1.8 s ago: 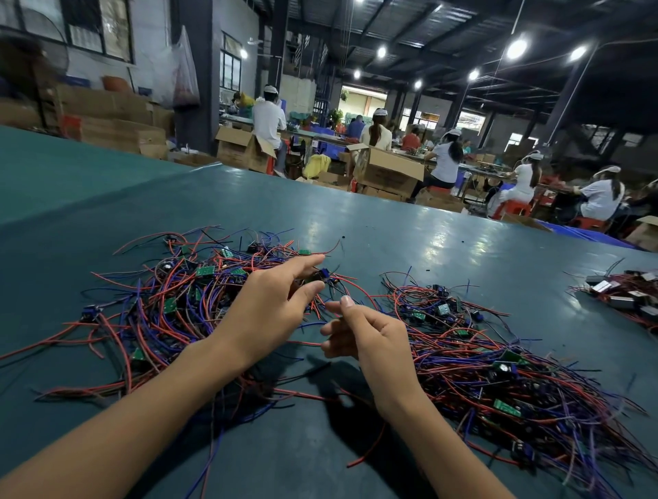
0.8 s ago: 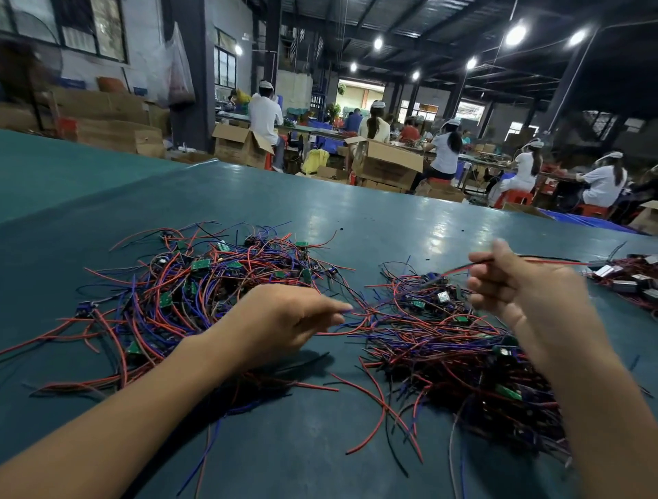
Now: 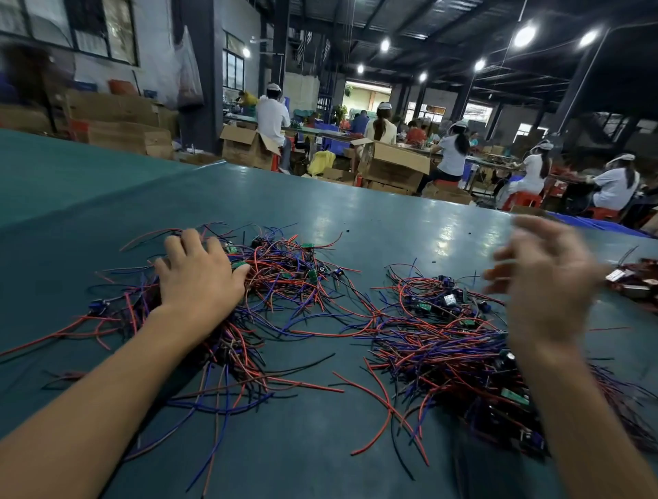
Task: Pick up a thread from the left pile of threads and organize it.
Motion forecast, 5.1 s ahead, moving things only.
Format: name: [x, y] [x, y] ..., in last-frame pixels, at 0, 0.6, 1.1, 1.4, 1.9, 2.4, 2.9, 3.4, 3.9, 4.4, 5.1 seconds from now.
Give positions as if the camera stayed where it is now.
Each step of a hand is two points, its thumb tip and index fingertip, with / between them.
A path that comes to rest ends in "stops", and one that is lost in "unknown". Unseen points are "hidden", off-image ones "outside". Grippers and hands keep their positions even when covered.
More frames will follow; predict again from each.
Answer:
small circuit board with colored wires: hidden hidden hidden hidden hidden [245, 271] [279, 217] [307, 245] [352, 320] [372, 307] [352, 395]
left hand: [247, 262]/[208, 248] [249, 266]/[233, 265] [257, 264]/[245, 267] [258, 263]/[245, 265] [249, 273]/[239, 273] [249, 271]/[234, 264] [272, 225]/[278, 192] [306, 248]/[323, 249] [353, 309]/[365, 323] [354, 290]/[373, 317] [366, 384]/[356, 390]
right hand: [518, 233]/[513, 214] [328, 335]/[321, 331] [325, 338]/[316, 333] [325, 337]/[317, 332] [325, 337]/[316, 330] [325, 337]/[319, 333] [329, 335]/[322, 325] [354, 290]/[379, 251] [352, 295]/[346, 303] [373, 286]/[364, 294] [378, 283]/[369, 295]

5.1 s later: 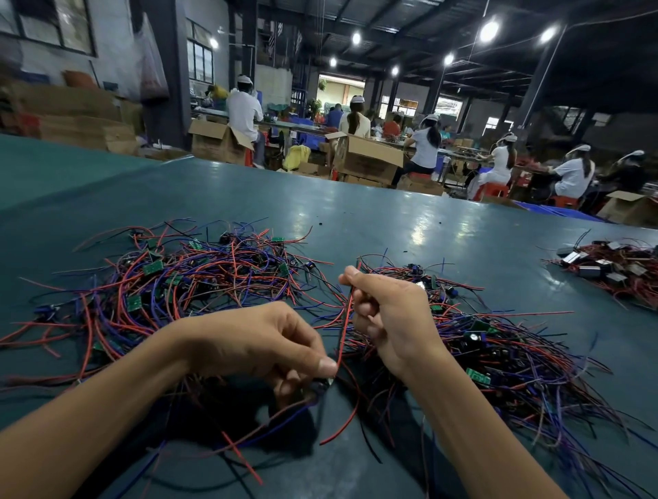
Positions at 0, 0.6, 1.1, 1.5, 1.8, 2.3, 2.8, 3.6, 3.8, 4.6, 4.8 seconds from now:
small circuit board with colored wires: [320, 385] [298, 286] [233, 257] [245, 254] [236, 247] [254, 252] [251, 261] [311, 283] [412, 250] hidden hidden
left hand: [331, 373]/[322, 380] [303, 267]/[299, 285] [237, 241]/[223, 241] [246, 249]/[242, 252] [229, 248]/[235, 237] [226, 246]/[245, 242] [241, 241]/[245, 255] [285, 274]/[299, 270] [244, 251]/[248, 241] [198, 282]/[178, 277] [222, 269]/[207, 260]
right hand: [344, 273]/[337, 285] [291, 299]/[273, 322] [266, 327]/[261, 356] [249, 348]/[269, 365] [264, 330]/[272, 341] [356, 309]/[355, 299] [368, 304]/[371, 296] [323, 299]/[321, 275] [413, 264]/[405, 246] [323, 285]/[308, 271] [304, 310]/[290, 303]

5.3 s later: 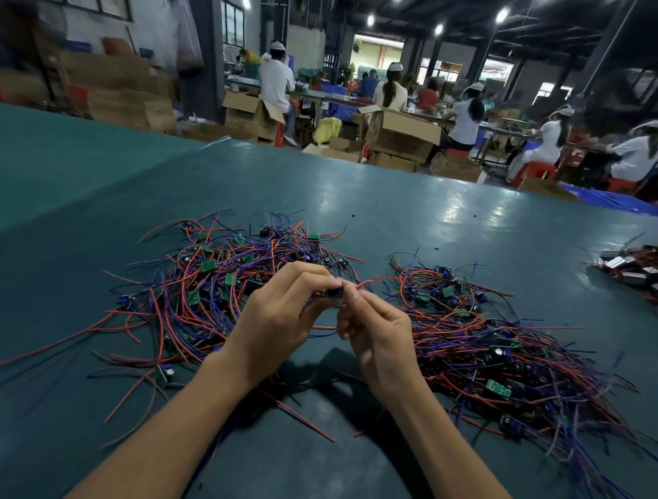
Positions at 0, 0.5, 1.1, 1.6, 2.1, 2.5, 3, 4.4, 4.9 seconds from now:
small circuit board with colored wires: [334, 291] [307, 277] [297, 255] [334, 293] [280, 265] [293, 257] [297, 260] hidden hidden
left hand: [328, 292]/[329, 278] [306, 280]/[303, 268] [290, 252]/[312, 245] [330, 282]/[342, 284] [278, 256]/[283, 257] [287, 260]/[298, 252] [293, 267]/[303, 242] [253, 288]/[238, 279] [281, 279]/[274, 239]
right hand: [343, 290]/[331, 295] [405, 275]/[400, 272] [375, 283]/[357, 281] [328, 301]/[304, 317] [295, 334]/[290, 363] [312, 307]/[287, 319] [328, 304]/[313, 321] [321, 321]/[315, 318] [313, 336]/[306, 326]

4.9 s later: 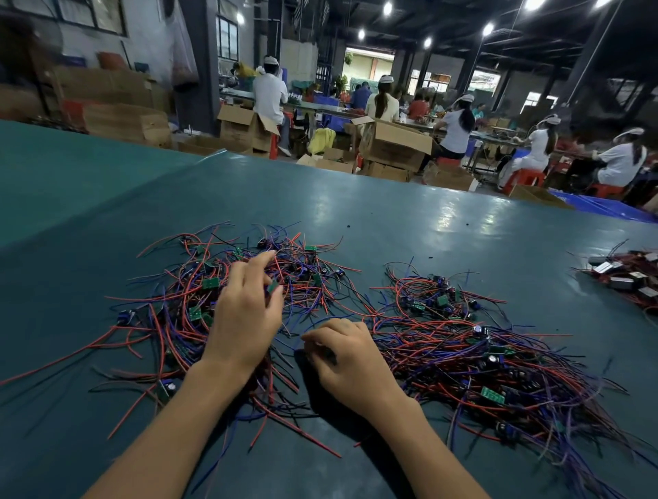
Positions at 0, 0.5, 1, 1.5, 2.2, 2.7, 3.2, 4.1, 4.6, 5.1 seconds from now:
small circuit board with colored wires: [272, 287] [334, 304] [393, 285] [358, 299] [323, 322] [313, 304] [261, 265] [324, 290] [367, 293] [502, 337]
left hand: [280, 291]/[273, 252] [340, 318]/[348, 278] [330, 325]/[328, 319] [328, 297]/[347, 291] [264, 258]/[275, 271] [330, 306]/[335, 305] [271, 260]/[290, 259] [327, 299]/[326, 279] [336, 311]/[340, 301] [251, 287]/[246, 286]
right hand: [312, 347]/[305, 337] [341, 297]/[325, 303] [398, 286]/[375, 264] [363, 289]/[352, 288] [320, 316]/[312, 332] [319, 320]/[313, 328] [304, 336]/[299, 358] [338, 305]/[328, 287] [379, 287]/[369, 283] [511, 331]/[511, 343]

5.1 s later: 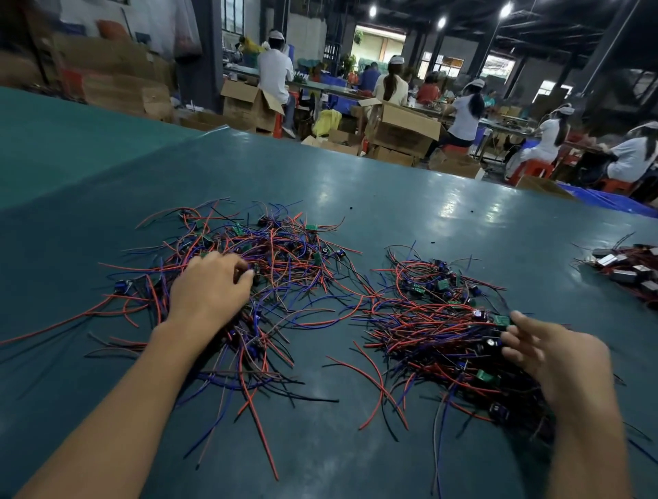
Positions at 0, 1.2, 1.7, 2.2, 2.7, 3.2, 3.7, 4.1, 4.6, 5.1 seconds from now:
small circuit board with colored wires: hidden [315, 259] [352, 274] [368, 262] [471, 218] hidden hidden hidden hidden hidden
small circuit board with colored wires: hidden hidden hidden hidden hidden hidden hidden [270, 267] [327, 268] [335, 275]
left hand: [250, 262]/[244, 261] [297, 259]/[303, 254] [329, 281]/[332, 268] [323, 282]/[319, 276] [255, 273]/[242, 263] [249, 278]/[230, 266] [256, 274]/[238, 271] [284, 271]/[276, 257] [318, 271]/[320, 251] [327, 283]/[317, 254]
right hand: [511, 316]/[510, 328] [336, 273]/[317, 280] [355, 269]/[346, 255] [375, 262]/[374, 243] [486, 222]/[485, 226] [470, 238]/[488, 237] [300, 328]/[290, 324] [317, 317]/[305, 310] [335, 280]/[316, 278] [341, 279]/[329, 282]

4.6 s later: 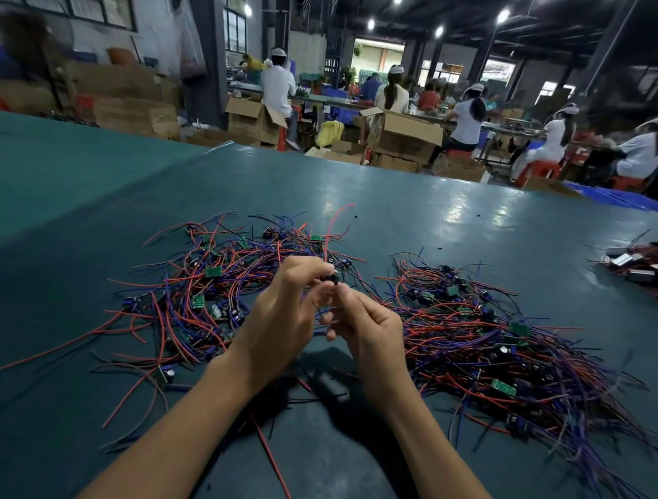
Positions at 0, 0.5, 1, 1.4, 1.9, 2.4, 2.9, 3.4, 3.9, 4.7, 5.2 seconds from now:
small circuit board with colored wires: [333, 279] [341, 286] [448, 231] hidden hidden hidden hidden hidden hidden hidden hidden
small circuit board with colored wires: hidden hidden hidden hidden hidden [319, 264] [327, 283] [339, 274] [484, 290] hidden hidden
small circuit board with colored wires: hidden hidden hidden hidden hidden hidden hidden hidden hidden [319, 301] [335, 295]
left hand: [324, 282]/[325, 262] [333, 294]/[322, 265] [280, 291]/[264, 291] [283, 286]/[277, 293] [300, 305]/[292, 303] [304, 306]/[300, 307] [309, 265]/[321, 273] [305, 269]/[309, 280] [303, 308]/[298, 294] [311, 307]/[319, 292] [271, 291]/[288, 273]
right hand: [342, 290]/[322, 289] [347, 289]/[335, 293] [450, 229]/[440, 237] [464, 268]/[471, 281] [323, 276]/[320, 293] [330, 270]/[339, 273] [349, 300]/[350, 295] [368, 282]/[370, 277] [491, 297]/[491, 303] [336, 322]/[330, 294] [342, 310]/[346, 303]

